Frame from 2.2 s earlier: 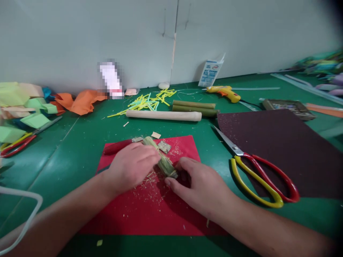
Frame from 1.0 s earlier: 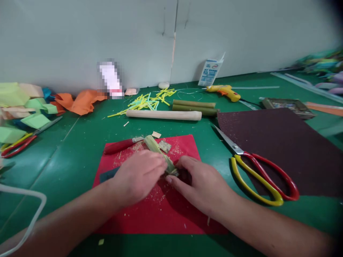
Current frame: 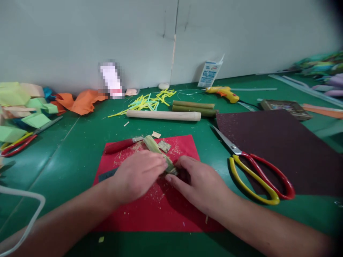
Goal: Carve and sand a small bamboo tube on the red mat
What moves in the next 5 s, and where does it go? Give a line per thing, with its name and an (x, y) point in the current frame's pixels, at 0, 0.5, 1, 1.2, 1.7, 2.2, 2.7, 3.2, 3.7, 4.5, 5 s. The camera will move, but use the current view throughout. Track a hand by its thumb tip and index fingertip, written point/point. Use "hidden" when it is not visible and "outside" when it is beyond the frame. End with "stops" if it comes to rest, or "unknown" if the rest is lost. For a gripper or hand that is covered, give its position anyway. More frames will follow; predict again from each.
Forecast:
blue-backed sandpaper strip: (108, 175) (106, 170) (107, 173) (107, 170) (107, 165) (106, 167) (107, 171) (110, 175) (108, 172) (106, 168) (106, 171)
left hand: (160, 169)/(168, 163) (159, 169)/(167, 164) (158, 165)/(165, 160) (155, 160)/(162, 156) (159, 164)/(166, 159) (158, 164)/(166, 159) (159, 166)/(167, 161) (158, 169)/(167, 162) (154, 158)/(161, 153) (157, 159)/(166, 155) (159, 163)/(166, 158)

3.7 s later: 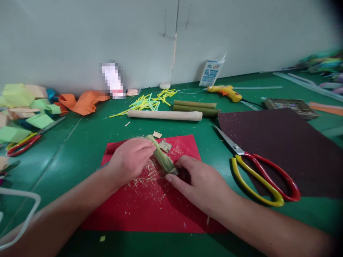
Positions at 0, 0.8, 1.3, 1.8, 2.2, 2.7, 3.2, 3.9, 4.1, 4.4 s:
blue-backed sandpaper strip: (108, 173) (106, 169) (106, 172) (113, 183) (104, 173) (107, 172) (107, 168) (108, 174) (106, 173) (112, 178)
left hand: (154, 159)/(161, 154) (157, 160)/(166, 156) (159, 164)/(166, 158) (164, 173)/(170, 166) (157, 160)/(163, 155) (154, 158)/(161, 152) (156, 164)/(165, 159) (160, 165)/(168, 161) (156, 160)/(164, 154) (166, 169)/(173, 164)

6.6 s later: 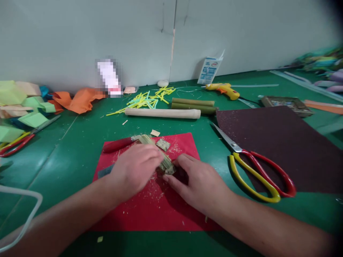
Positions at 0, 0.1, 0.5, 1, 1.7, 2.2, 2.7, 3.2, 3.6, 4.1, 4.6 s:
blue-backed sandpaper strip: (106, 171) (109, 176) hidden hidden hidden hidden (111, 181) (109, 184) (106, 179) (108, 177) (110, 182)
left hand: (161, 167)/(168, 162) (162, 171)/(169, 166) (150, 152)/(156, 149) (149, 142)/(151, 141) (157, 166)/(165, 162) (162, 168)/(169, 162) (166, 174)/(173, 171) stops

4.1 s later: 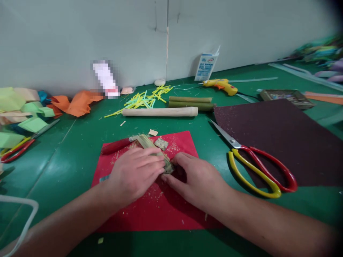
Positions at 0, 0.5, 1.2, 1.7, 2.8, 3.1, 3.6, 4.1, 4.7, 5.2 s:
short green bamboo tube: (155, 150) (154, 150) (157, 152) (156, 152) (165, 164) (167, 162) stops
blue-backed sandpaper strip: (105, 178) (107, 183) (102, 178) hidden (96, 176) (100, 176) (100, 176) (103, 171) stops
left hand: (163, 172)/(168, 169) (164, 173)/(169, 170) (158, 169)/(165, 165) (139, 157)/(147, 149) (148, 168)/(156, 160) (152, 172)/(160, 165) (153, 167)/(158, 158) (153, 170)/(160, 164) (154, 165)/(160, 161) (155, 166)/(160, 162)
right hand: (169, 175)/(178, 173) (170, 175)/(176, 173) (168, 176)/(177, 174) (180, 162)/(158, 166) (166, 167)/(162, 160) (168, 168)/(163, 159) (166, 166)/(162, 158) (166, 166)/(162, 157) (165, 167)/(163, 160) (165, 167)/(163, 160)

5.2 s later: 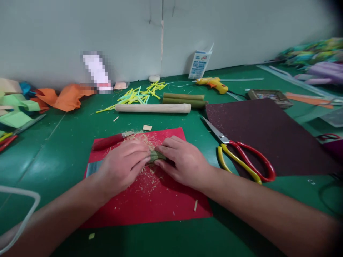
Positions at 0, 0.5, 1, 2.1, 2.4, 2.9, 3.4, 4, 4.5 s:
short green bamboo tube: (159, 156) (157, 157) (156, 157) (162, 155) (165, 155) (174, 156) (165, 155) (154, 154) (154, 154)
blue-backed sandpaper strip: (95, 168) (132, 154) (128, 153) (120, 183) (126, 189) (131, 178) (136, 160) (156, 181) (152, 178)
left hand: (148, 160)/(153, 156) (147, 153)/(149, 150) (140, 158)/(143, 150) (143, 139)/(145, 149) (153, 149)/(154, 148) (152, 157)/(151, 151) (147, 159)/(150, 156) (137, 182)/(154, 177) (135, 177)/(157, 167)
right hand: (158, 161)/(156, 155) (158, 161)/(157, 155) (158, 161)/(156, 155) (156, 164)/(155, 143) (155, 165)/(156, 146) (162, 159)/(159, 150) (163, 164)/(157, 159) (168, 175)/(159, 165) (166, 181)/(159, 168)

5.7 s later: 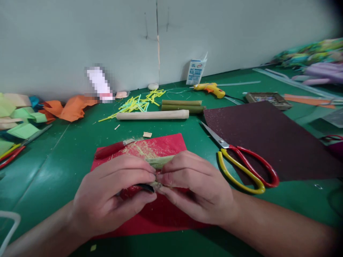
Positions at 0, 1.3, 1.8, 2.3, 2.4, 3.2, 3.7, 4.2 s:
blue-backed sandpaper strip: (146, 188) (122, 169) (95, 176) (98, 170) (103, 169) (106, 167) (96, 173) (104, 170)
left hand: (146, 186)/(156, 181) (136, 164)/(141, 158) (144, 169)/(150, 164) (148, 172)/(152, 164) (152, 171)/(155, 163) (149, 175)/(156, 165) (147, 173)/(154, 167) (146, 173)/(154, 169)
right hand: (162, 189)/(160, 187) (160, 171)/(159, 162) (161, 168)/(161, 161) (161, 168)/(161, 160) (161, 167)/(160, 160) (161, 167)/(160, 160) (161, 169)/(161, 162) (163, 167)/(164, 158)

